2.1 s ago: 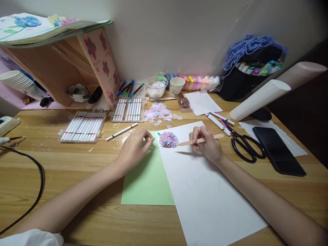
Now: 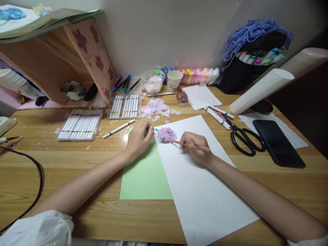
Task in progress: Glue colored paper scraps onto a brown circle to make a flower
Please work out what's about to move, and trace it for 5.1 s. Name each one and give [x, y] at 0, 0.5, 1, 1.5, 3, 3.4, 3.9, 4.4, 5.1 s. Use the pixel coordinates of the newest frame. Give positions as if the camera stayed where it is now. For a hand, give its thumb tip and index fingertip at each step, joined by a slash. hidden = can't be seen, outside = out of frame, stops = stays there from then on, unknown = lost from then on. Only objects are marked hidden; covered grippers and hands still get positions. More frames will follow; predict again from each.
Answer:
wooden craft stick: [191, 146] [170, 126] [198, 129] [196, 135] [193, 147] [192, 148] [189, 145] [199, 139] [201, 143]
small pastel paper scrap: hidden hidden [155, 117] [155, 129] [170, 142] [171, 143] hidden hidden hidden
left hand: [152, 127]/[152, 132] [149, 126]/[149, 133] [153, 118]/[152, 121] [153, 127]/[152, 129] [166, 144]/[169, 137] [167, 142]/[169, 134] [151, 133]/[148, 142] [150, 117]/[148, 118] [154, 117]/[151, 120]
right hand: [186, 137]/[183, 149] [166, 112]/[173, 133] [202, 114]/[196, 131] [197, 120]/[192, 137] [191, 136]/[185, 150] [188, 138]/[183, 150] [185, 132]/[183, 148] [201, 124]/[195, 141] [202, 127]/[197, 145]

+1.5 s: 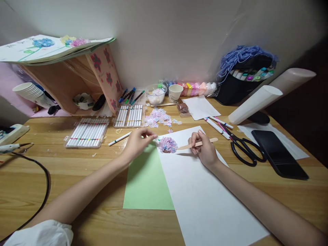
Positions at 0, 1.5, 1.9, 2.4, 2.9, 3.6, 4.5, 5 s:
wooden craft stick: [197, 144] [195, 156] [194, 156] [191, 154] [201, 148] [202, 152] [195, 160] [194, 161]
small pastel paper scrap: [158, 137] [173, 151] [174, 151] hidden hidden hidden hidden hidden
small pastel paper scrap: hidden hidden hidden hidden [155, 126] [158, 127] [172, 154] [171, 152]
left hand: [157, 135]/[155, 138] [169, 152]/[172, 145] [170, 150]/[172, 143] [155, 142]/[152, 150] [153, 126]/[152, 127] [158, 127]/[155, 129] [169, 153]/[168, 153] [168, 149]/[166, 149]
right hand: [198, 130]/[194, 146] [192, 145]/[187, 159] [190, 147]/[186, 159] [187, 141]/[186, 156] [202, 134]/[197, 150] [203, 137]/[199, 154] [190, 152]/[188, 163] [189, 153]/[187, 164]

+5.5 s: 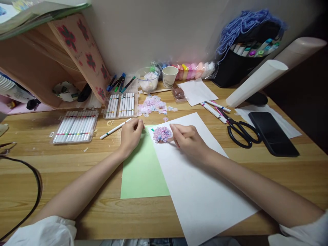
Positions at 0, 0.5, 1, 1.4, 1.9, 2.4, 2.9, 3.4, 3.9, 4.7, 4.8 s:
wooden craft stick: [179, 137] [193, 136] [197, 154] [198, 140] [190, 151] [186, 149] [170, 137] [186, 128] [192, 145] [200, 141] [196, 143]
small pastel paper scrap: hidden hidden [165, 116] [166, 119] [164, 143] hidden hidden hidden hidden hidden hidden
small pastel paper scrap: hidden hidden hidden hidden hidden hidden hidden hidden [144, 113] [162, 134] [166, 135]
left hand: [142, 120]/[143, 130] [141, 121]/[142, 130] [164, 117]/[159, 122] [167, 120]/[162, 123] [163, 141]/[160, 142] [159, 131]/[156, 136] [145, 125]/[144, 133] [143, 123]/[142, 133] [144, 115]/[142, 117] [160, 133]/[157, 136] [163, 136]/[160, 139]
right hand: [170, 126]/[180, 143] [189, 121]/[186, 138] [196, 146]/[190, 157] [199, 127]/[190, 142] [188, 143]/[183, 154] [182, 142]/[179, 152] [164, 126]/[173, 140] [179, 114]/[179, 133] [189, 136]/[187, 147] [201, 131]/[195, 145] [197, 132]/[192, 146]

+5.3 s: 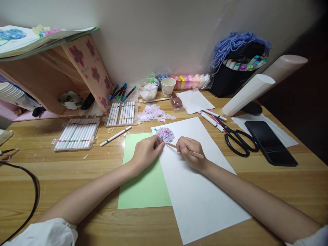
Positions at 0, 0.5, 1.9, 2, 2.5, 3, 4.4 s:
wooden craft stick: [184, 150] [183, 149] [180, 149] [180, 149] [178, 143] [164, 126] [191, 139]
left hand: [162, 144]/[161, 146] [165, 148]/[162, 150] [161, 140]/[160, 141] [160, 138]/[158, 140] [155, 138]/[154, 140] [154, 138]/[154, 140] [151, 116]/[149, 116]
right hand: [180, 142]/[181, 154] [178, 142]/[180, 152] [176, 142]/[178, 152] [175, 142]/[178, 152] [169, 135]/[176, 145] [161, 120]/[171, 134] [191, 125]/[189, 140]

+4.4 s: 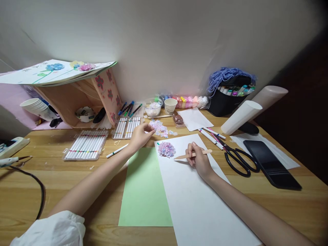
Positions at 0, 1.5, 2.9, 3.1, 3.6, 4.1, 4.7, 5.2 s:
wooden craft stick: [193, 155] [192, 159] [176, 153] [162, 142] [172, 149] [173, 149] [173, 148] [189, 149]
small pastel paper scrap: [155, 129] [166, 158] hidden hidden hidden hidden hidden hidden
left hand: [155, 131]/[153, 131] [162, 159]/[164, 153] [179, 186]/[171, 189] stops
right hand: [192, 142]/[190, 156] [187, 151]/[180, 157] [169, 146]/[173, 157] [159, 137]/[166, 148] [166, 140]/[170, 154] [166, 140]/[169, 153] [166, 138]/[169, 151] [185, 138]/[182, 151]

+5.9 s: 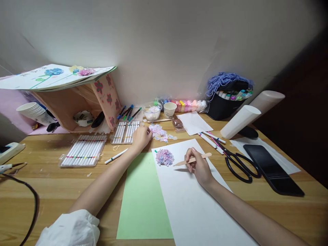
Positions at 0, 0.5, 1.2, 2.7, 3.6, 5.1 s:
wooden craft stick: [193, 160] [192, 161] [194, 161] [194, 162] [190, 166] [170, 148]
small pastel paper scrap: hidden [149, 128] [160, 158] [161, 173] [159, 178] hidden
left hand: [151, 132]/[150, 135] [149, 128]/[149, 130] [158, 160]/[161, 159] [156, 178]/[161, 176] [158, 173]/[155, 175] [154, 155]/[154, 162]
right hand: [191, 148]/[188, 161] [191, 149]/[188, 162] [192, 149]/[188, 162] [192, 150]/[188, 164] [185, 155]/[183, 168] [162, 143]/[167, 156]

